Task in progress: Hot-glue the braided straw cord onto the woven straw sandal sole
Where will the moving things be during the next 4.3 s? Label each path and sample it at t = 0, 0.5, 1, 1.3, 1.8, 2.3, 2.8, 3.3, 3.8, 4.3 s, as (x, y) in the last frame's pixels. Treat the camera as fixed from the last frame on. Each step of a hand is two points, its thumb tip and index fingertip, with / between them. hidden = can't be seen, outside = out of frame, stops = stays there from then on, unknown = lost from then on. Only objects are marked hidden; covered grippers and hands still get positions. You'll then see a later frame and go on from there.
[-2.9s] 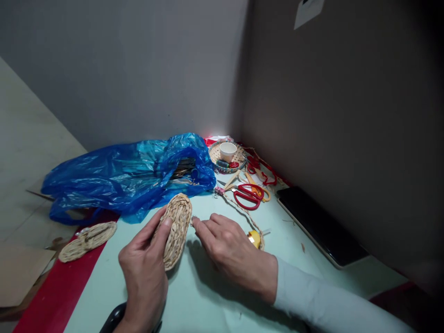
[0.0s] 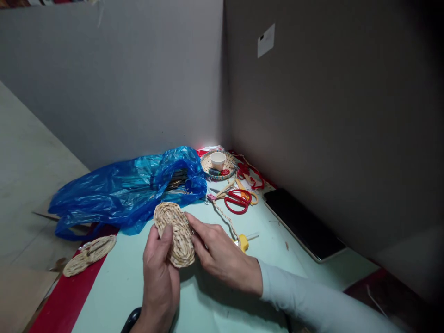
woven straw sandal sole: (175, 234) (167, 248) (127, 208) (122, 193) (124, 184) (121, 195) (131, 237) (140, 263) (165, 285) (155, 296)
braided straw cord: (223, 217) (226, 219) (182, 200) (174, 179) (175, 173) (178, 199) (166, 254) (203, 220) (202, 249) (204, 219)
left hand: (171, 220)/(172, 215) (182, 232)/(172, 226) (136, 193)/(132, 187) (125, 174)/(121, 167) (131, 164)/(123, 163) (112, 172)/(116, 172) (137, 215)/(132, 216) (115, 247)/(135, 236) (118, 258)/(130, 257) (150, 268)/(150, 275)
right hand: (190, 236)/(176, 222) (189, 259)/(174, 229) (223, 201)/(217, 200) (211, 167)/(210, 159) (207, 149)/(207, 146) (195, 174)/(193, 168) (137, 227)/(144, 230) (146, 254)/(149, 250) (158, 272)/(160, 266) (152, 283)/(160, 279)

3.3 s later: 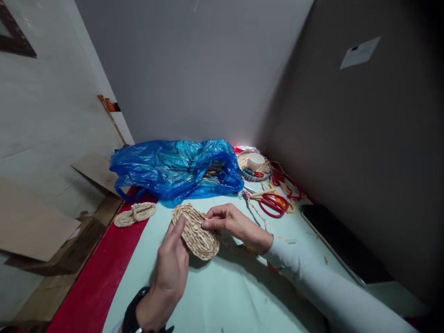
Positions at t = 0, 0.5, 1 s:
woven straw sandal sole: (196, 232) (211, 257) (211, 263)
braided straw cord: (253, 212) (248, 237) (257, 211)
left hand: (186, 212)/(191, 208) (182, 222)/(185, 224) (208, 239)/(205, 245)
right hand: (198, 226)/(196, 224) (207, 245)/(204, 241) (206, 252)/(211, 251)

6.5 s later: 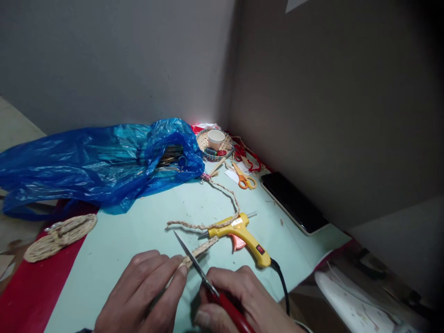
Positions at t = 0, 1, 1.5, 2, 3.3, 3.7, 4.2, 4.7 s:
woven straw sandal sole: (191, 258) (151, 227) (153, 228) (154, 229) (178, 241) (174, 262) (181, 265) (188, 258)
braided straw cord: (221, 223) (214, 186) (220, 150) (258, 179) stops
red-handled scissors: (216, 296) (222, 136) (222, 127) (229, 174) (223, 181) stops
left hand: (170, 283)/(187, 274) (139, 209)/(139, 208) unknown
right hand: (193, 320)/(217, 324) (212, 140)/(213, 134) (214, 128)/(214, 122) (224, 174)/(224, 166) (187, 252)/(198, 244) (192, 216)/(193, 212) (200, 201)/(199, 208) (205, 197)/(208, 200)

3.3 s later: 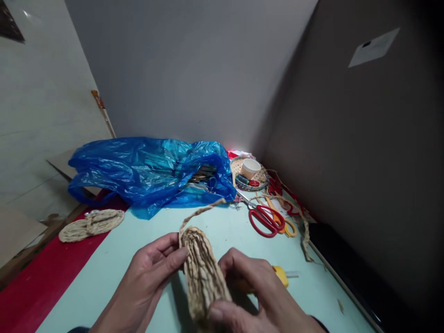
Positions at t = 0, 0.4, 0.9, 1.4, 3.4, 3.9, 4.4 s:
woven straw sandal sole: (203, 276) (193, 305) (201, 315) (210, 307) hidden (187, 254) (187, 279)
yellow hot glue gun: (276, 277) (276, 277) (276, 277) (276, 277) hidden hidden (264, 240)
left hand: (192, 242)/(197, 232) (202, 259)/(205, 246) (211, 281)/(208, 252) (209, 287)/(210, 265) unknown
right hand: (212, 298)/(225, 292) (229, 250)/(228, 244) (239, 233)/(237, 241) (246, 230)/(250, 235) unknown

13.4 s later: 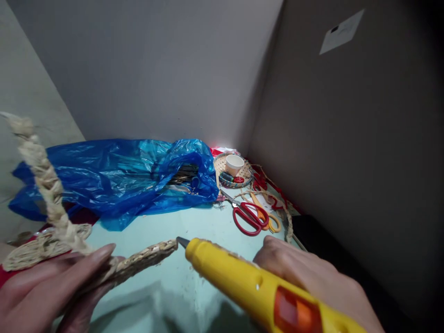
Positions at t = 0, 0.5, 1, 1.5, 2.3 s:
woven straw sandal sole: hidden (130, 272) (130, 296) (137, 297) (164, 329)
yellow hot glue gun: hidden (260, 226) (256, 280) (238, 297) (215, 298)

